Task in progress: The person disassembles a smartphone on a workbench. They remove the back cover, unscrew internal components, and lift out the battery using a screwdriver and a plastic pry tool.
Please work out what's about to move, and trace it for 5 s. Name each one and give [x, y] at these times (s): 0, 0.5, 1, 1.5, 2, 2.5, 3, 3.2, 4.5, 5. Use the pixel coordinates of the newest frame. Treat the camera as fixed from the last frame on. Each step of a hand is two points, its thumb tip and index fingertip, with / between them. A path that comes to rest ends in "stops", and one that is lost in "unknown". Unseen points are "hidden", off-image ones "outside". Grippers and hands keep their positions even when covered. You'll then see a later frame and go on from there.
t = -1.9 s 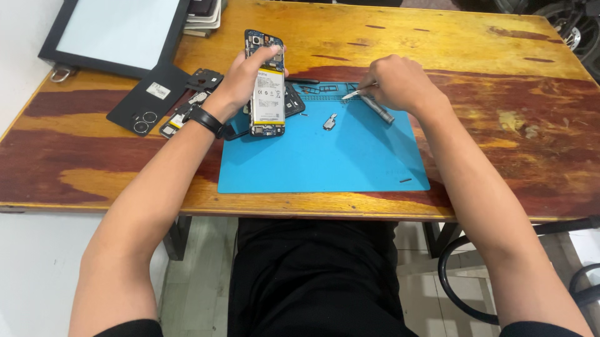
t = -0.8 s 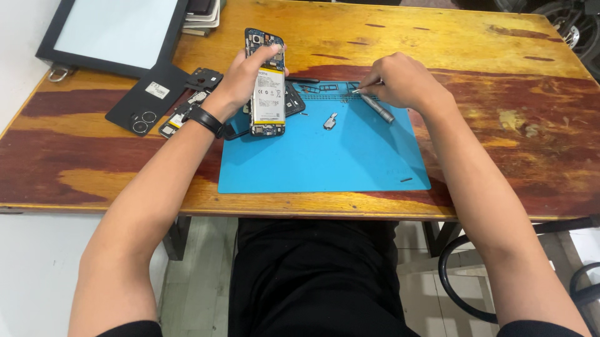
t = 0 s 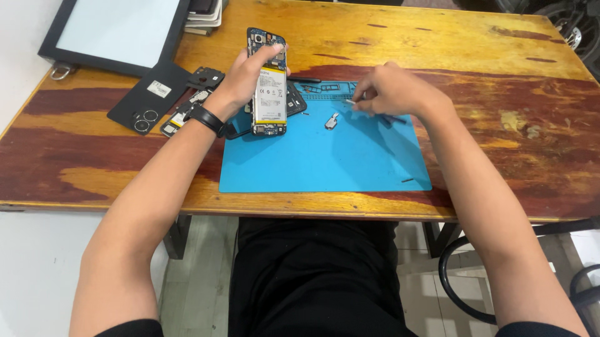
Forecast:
dark-handled pry tool with flat blade: [378, 112] [377, 117] [375, 118] [384, 116] [380, 120] [383, 114] [371, 106] [368, 104] hidden [384, 123]
left hand: [276, 47]/[288, 52] [276, 47]/[287, 53] [277, 47]/[288, 51] [275, 47]/[287, 52] [276, 46]/[288, 51] [276, 46]/[288, 51] [276, 48]/[288, 52] [277, 47]/[287, 53] [242, 25]/[296, 60] [270, 48]/[297, 62]
right hand: [357, 108]/[355, 99] [364, 114]/[359, 106] [355, 112]/[350, 107] [368, 108]/[363, 102] [364, 111]/[361, 105] [368, 110]/[363, 103] [373, 107]/[363, 100] [373, 103]/[361, 99] [334, 136]/[328, 119] [379, 124]/[377, 118]

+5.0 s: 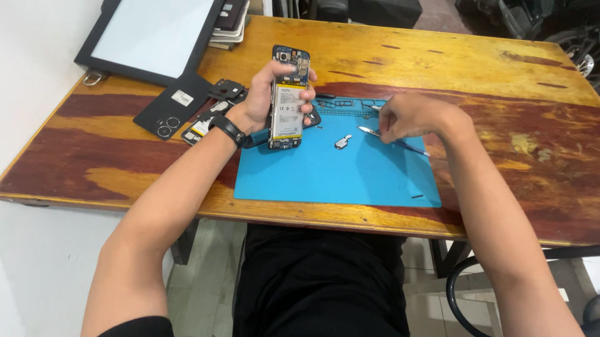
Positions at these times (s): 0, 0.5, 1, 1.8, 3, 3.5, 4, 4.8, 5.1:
opened smartphone chassis: [288, 97] [289, 99] [304, 108] [303, 121] stops
white battery with yellow edges: [288, 111] [288, 112] [298, 119] [295, 130] stops
dark-handled pry tool with flat blade: [394, 141] [387, 137] [375, 102] [369, 111] [365, 113] [365, 114] [362, 114] [364, 110] [356, 111]
left hand: [290, 67]/[313, 81] [304, 94]/[309, 81] [309, 122]/[322, 106] [309, 130]/[318, 121] [314, 127]/[317, 128] stops
right hand: [388, 142]/[387, 136] [377, 133]/[373, 127] [363, 104]/[363, 102] [361, 117]/[360, 112] [357, 120]/[354, 111] [353, 123]/[351, 117] [354, 121]/[354, 114] [349, 118]/[350, 111] [349, 116]/[351, 110]

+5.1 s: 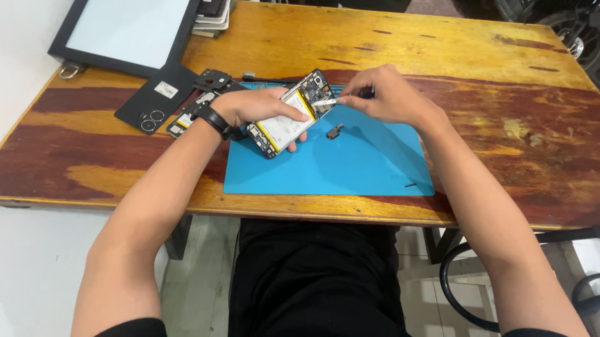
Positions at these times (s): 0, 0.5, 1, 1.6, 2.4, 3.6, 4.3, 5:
white battery with yellow edges: [283, 121] [284, 122] [284, 121] [285, 122] [284, 122] [289, 124] [309, 151] [391, 70]
dark-handled pry tool with flat blade: [349, 98] [353, 96] [347, 92] [343, 94] [344, 93] [337, 123] [335, 124] [419, 46]
left hand: [306, 116]/[309, 117] [306, 116]/[309, 118] [306, 117]/[309, 119] [306, 117]/[308, 119] [306, 116]/[309, 118] [307, 114]/[309, 121] [312, 107]/[310, 117] [315, 108]/[307, 127]
right hand: [341, 104]/[343, 98] [339, 101]/[340, 95] [341, 96]/[343, 91] [335, 98]/[338, 92] [337, 99]/[336, 92] [335, 134]/[331, 120] [319, 139]/[322, 119] [405, 51]/[403, 40]

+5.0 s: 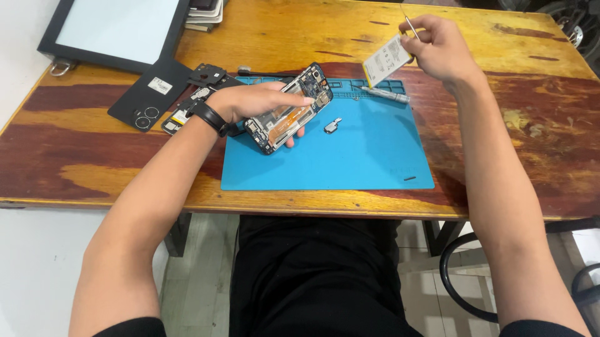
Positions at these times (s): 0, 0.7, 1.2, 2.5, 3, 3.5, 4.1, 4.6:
white battery with yellow edges: [388, 60] [398, 114] [396, 119] [390, 112] stops
dark-handled pry tool with flat blade: [416, 35] [420, 87] [412, 75] [398, 71] [392, 77] [384, 74] [408, 65] [408, 58]
right hand: [402, 40]/[400, 29] [409, 107]/[416, 100] [401, 101]/[402, 85] [393, 130]/[403, 78] [401, 130]/[400, 80] [400, 128]/[393, 83] [403, 120]/[415, 74] [382, 95]/[406, 65]

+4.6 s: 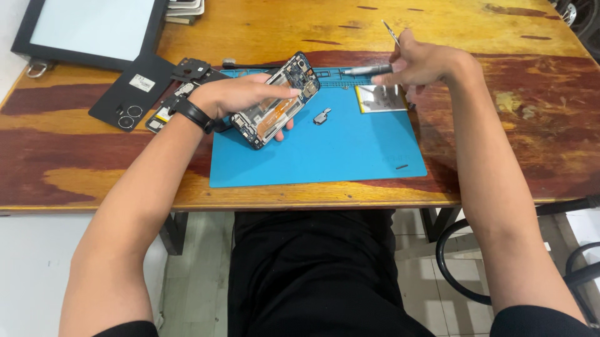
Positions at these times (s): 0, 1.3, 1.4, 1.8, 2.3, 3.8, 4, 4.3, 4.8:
dark-handled pry tool with flat blade: [399, 43] [378, 41] [379, 40] [370, 43] [482, 134] hidden hidden [328, 21] [372, 69]
silver precision screwdriver: [369, 70] [370, 67] [370, 68] [366, 83] [358, 77] [337, 17] [318, 11] [325, 27] [353, 85]
left hand: [296, 92]/[294, 109] [296, 90]/[295, 108] [296, 92]/[293, 109] [297, 93]/[292, 111] [294, 94]/[291, 114] [295, 88]/[292, 106] [297, 90]/[293, 110] [296, 85]/[293, 113] [295, 70]/[301, 111]
right hand: [374, 83]/[398, 51] [376, 67]/[380, 56] [376, 66]/[385, 53] [369, 71]/[375, 57] [365, 107]/[409, 94] outside [337, 18]/[321, 7] [338, 30]/[326, 21] [357, 92]/[355, 84]

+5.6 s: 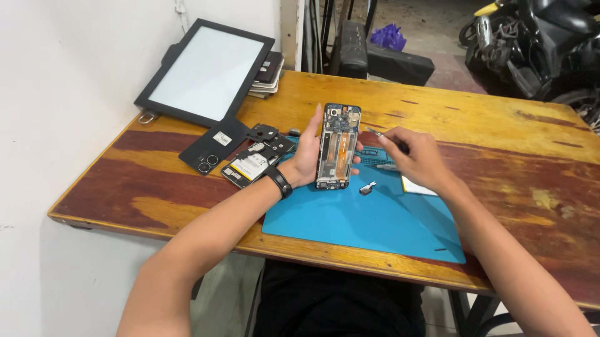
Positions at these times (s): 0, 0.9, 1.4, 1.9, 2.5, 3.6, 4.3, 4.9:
opened smartphone chassis: [338, 146] [342, 146] [336, 144] [330, 144] stops
dark-handled pry tool with flat blade: [392, 140] [365, 160] [364, 162] [361, 172] [350, 172] [346, 169] stops
left hand: [315, 106]/[360, 130] [326, 112]/[364, 136] [344, 140]/[355, 135] [343, 133]/[353, 131] [338, 131]/[350, 134] stops
right hand: [381, 141]/[383, 141] [349, 155]/[352, 162] [350, 164]/[356, 160] [345, 171]/[351, 173] [347, 174]/[351, 174] [341, 171]/[337, 169] [340, 170]/[340, 172] [337, 172]/[344, 180]

